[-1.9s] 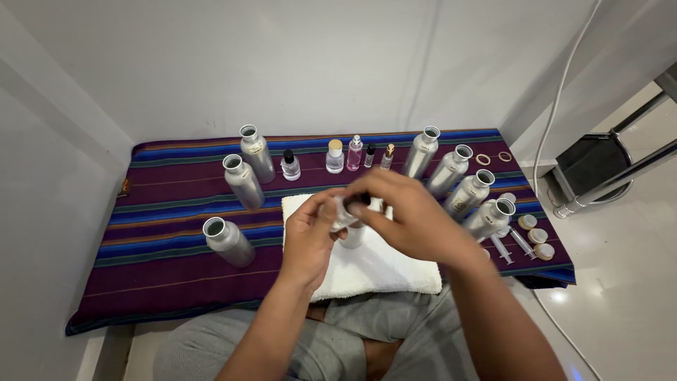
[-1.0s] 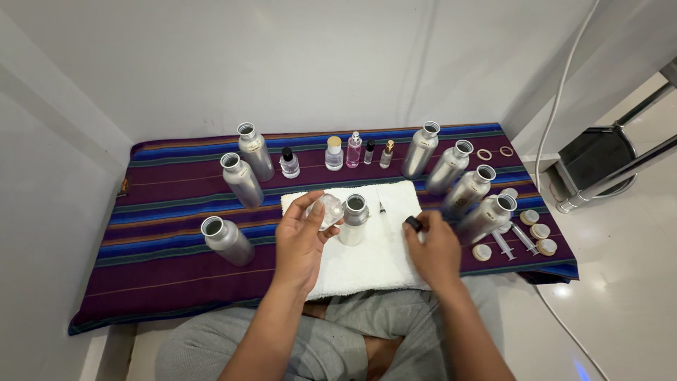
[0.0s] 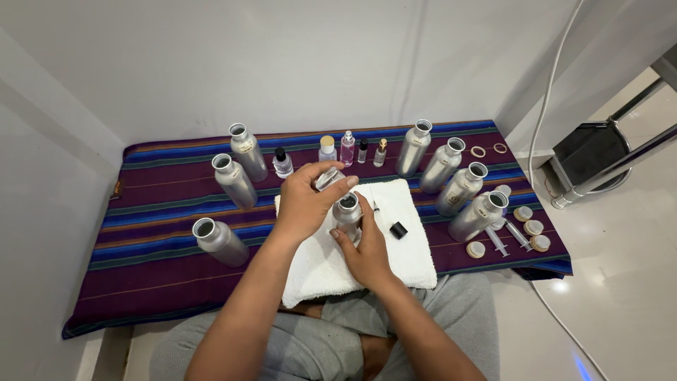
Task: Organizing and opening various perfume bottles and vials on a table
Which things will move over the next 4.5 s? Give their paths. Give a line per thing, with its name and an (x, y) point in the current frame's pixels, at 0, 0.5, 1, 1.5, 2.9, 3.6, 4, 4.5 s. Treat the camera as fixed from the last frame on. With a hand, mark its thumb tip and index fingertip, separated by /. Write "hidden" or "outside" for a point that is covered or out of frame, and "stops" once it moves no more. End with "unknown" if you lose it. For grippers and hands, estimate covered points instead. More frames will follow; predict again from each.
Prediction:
clear glass perfume bottle: (329, 181) (322, 199) (306, 226) (318, 245) stops
open aluminum bottle: (347, 217) (348, 217) (347, 217) (347, 217) (306, 156) (302, 146) stops
open aluminum bottle: (235, 182) (235, 182) (235, 182) (235, 182) (235, 182) (235, 182) (235, 182) (252, 184)
left hand: (357, 183)/(344, 166) (316, 189)/(321, 187) (316, 233)/(306, 210) (334, 252)/(317, 232) (304, 137)/(292, 128) (301, 141)/(289, 120) (231, 151)/(206, 135) (256, 172)/(249, 160)
right hand: (332, 230)/(357, 192) (331, 231)/(356, 192) (333, 232)/(358, 192) (394, 228)/(425, 192) (410, 226)/(425, 206) stops

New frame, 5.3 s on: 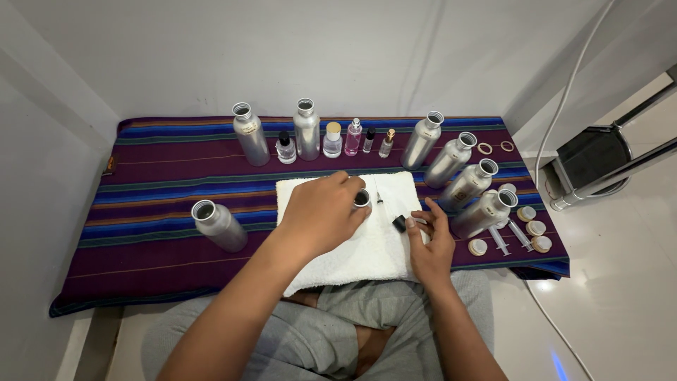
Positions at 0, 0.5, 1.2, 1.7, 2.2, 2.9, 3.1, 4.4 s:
clear glass perfume bottle: (319, 232) (319, 233) (330, 195) (339, 191) (346, 174) (356, 170) (355, 169) (330, 211)
left hand: (360, 212)/(358, 189) (331, 245)/(318, 220) (345, 214)/(337, 173) (346, 214)/(342, 168) (365, 184)/(358, 158) (381, 175)/(377, 160) (380, 173)/(375, 159) (342, 212)/(323, 196)
right hand: (412, 220)/(428, 201) (408, 220)/(424, 202) (407, 220)/(420, 204) (407, 221)/(419, 204) (344, 232)/(381, 187) (339, 229)/(361, 196) stops

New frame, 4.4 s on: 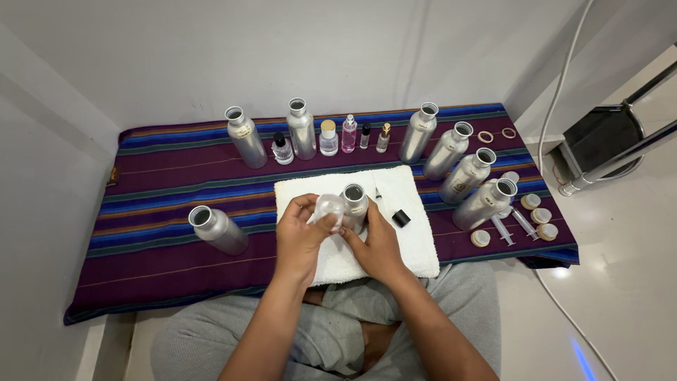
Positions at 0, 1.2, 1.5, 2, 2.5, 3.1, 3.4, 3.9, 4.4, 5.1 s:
clear glass perfume bottle: (327, 212) (318, 229) stops
open aluminum bottle: (301, 129) (301, 129) (301, 129) (301, 129) (301, 129) (301, 129) (301, 129) (301, 129) (303, 133) (250, 116)
open aluminum bottle: (354, 208) (345, 207) (283, 183) (218, 184) (219, 177) stops
open aluminum bottle: (245, 138) (245, 138) (245, 138) (245, 138) (245, 138) (259, 125) (327, 167) (350, 197) stops
left hand: (338, 212)/(319, 197) (352, 200)/(339, 186) (292, 168)/(271, 163) (219, 166)/(206, 158) (239, 138)/(212, 128) (255, 113)/(242, 97) (321, 156)/(315, 137) (366, 188)/(350, 171) (308, 116)/(288, 121) (246, 90)/(234, 85)
right hand: (336, 229)/(358, 194) (369, 233)/(380, 203) (370, 232)/(378, 205) (368, 230)/(376, 206) (366, 232)/(374, 207) stops

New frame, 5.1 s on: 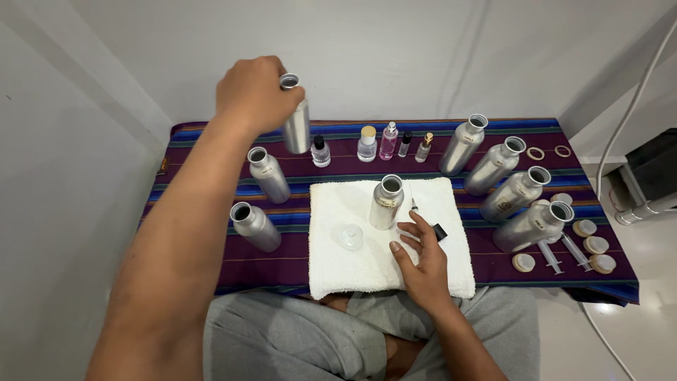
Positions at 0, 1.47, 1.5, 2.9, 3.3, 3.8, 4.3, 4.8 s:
clear glass perfume bottle: (348, 236) (348, 236) (348, 236) (343, 235) (344, 212) (356, 200) (363, 181) (366, 180)
open aluminum bottle: (295, 116) (295, 136) stops
open aluminum bottle: (269, 176) (272, 181) (272, 181) (265, 191) stops
open aluminum bottle: (386, 202) (386, 202) (386, 202) (387, 200) (377, 222) stops
left hand: (294, 91)/(282, 86) (273, 171)/(259, 159) (273, 170)/(259, 160) (365, 245)/(348, 220) (362, 226)/(348, 187) (378, 210)/(370, 178) (389, 178)/(381, 173) (398, 186)/(392, 174)
right hand: (395, 245)/(411, 213) (392, 244)/(410, 215) (392, 244)/(410, 215) (374, 221)/(407, 187) (361, 243)/(390, 205) stops

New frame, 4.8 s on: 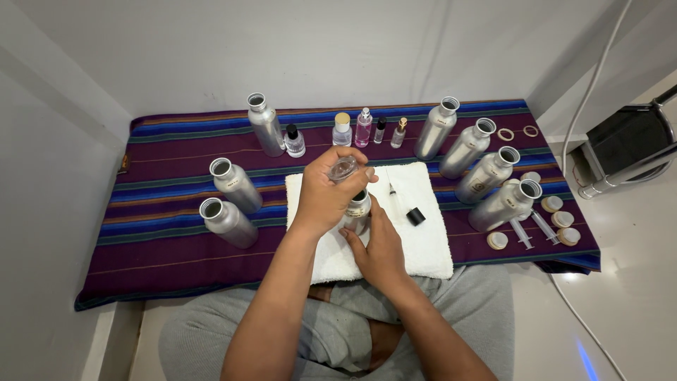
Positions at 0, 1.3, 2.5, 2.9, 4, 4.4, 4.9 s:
clear glass perfume bottle: (343, 169) (360, 185) (329, 188) (309, 222) (319, 227) stops
open aluminum bottle: (358, 212) (365, 224) (355, 209) (354, 209) (347, 190) (274, 148) (255, 153)
left hand: (376, 174)/(369, 161) (384, 188)/(377, 176) (333, 174)/(331, 164) (329, 227)/(308, 201) (350, 183)/(335, 165) (269, 125)/(251, 111) (253, 138)/(231, 127)
right hand: (340, 231)/(367, 193) (343, 232)/(362, 203) (342, 232)/(366, 193) (338, 231)/(365, 192) (389, 223)/(387, 199) (388, 223)/(382, 201) (385, 220)/(379, 202)

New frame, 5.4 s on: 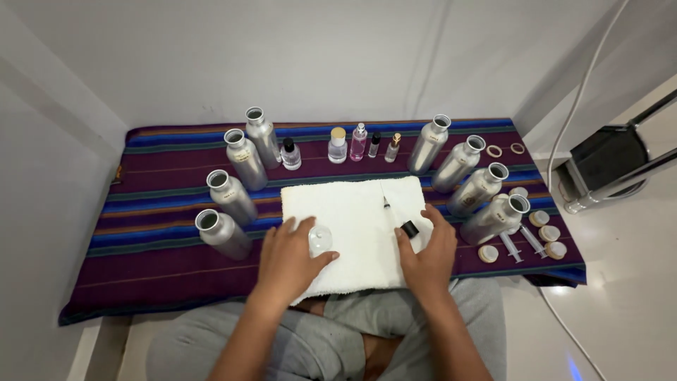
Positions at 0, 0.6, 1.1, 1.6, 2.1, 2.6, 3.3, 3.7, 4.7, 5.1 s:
clear glass perfume bottle: (318, 240) (341, 234) (348, 240) (347, 244) (349, 245) (352, 239) (318, 153) (321, 168) (315, 153) (315, 153)
black bottle cap: (409, 229) (390, 237) (372, 237) (360, 238) (364, 241) (365, 231) (318, 142) (321, 153) (315, 140) (315, 140)
left hand: (334, 257)/(313, 220) (354, 240)/(344, 217) (356, 251)/(354, 222) (356, 253)/(356, 219) (358, 251)/(357, 224) (363, 245)/(354, 218) (328, 158)/(310, 137) (335, 170)/(314, 155) (355, 237)/(338, 212) (353, 235)/(338, 212)
right hand: (400, 232)/(426, 211) (385, 245)/(386, 225) (370, 244)/(370, 228) (359, 228)/(368, 246) (369, 241)/(371, 237) (368, 243)/(377, 216) (384, 234)/(393, 213) (381, 235)/(389, 214) (426, 131)/(439, 109) (429, 127)/(439, 123)

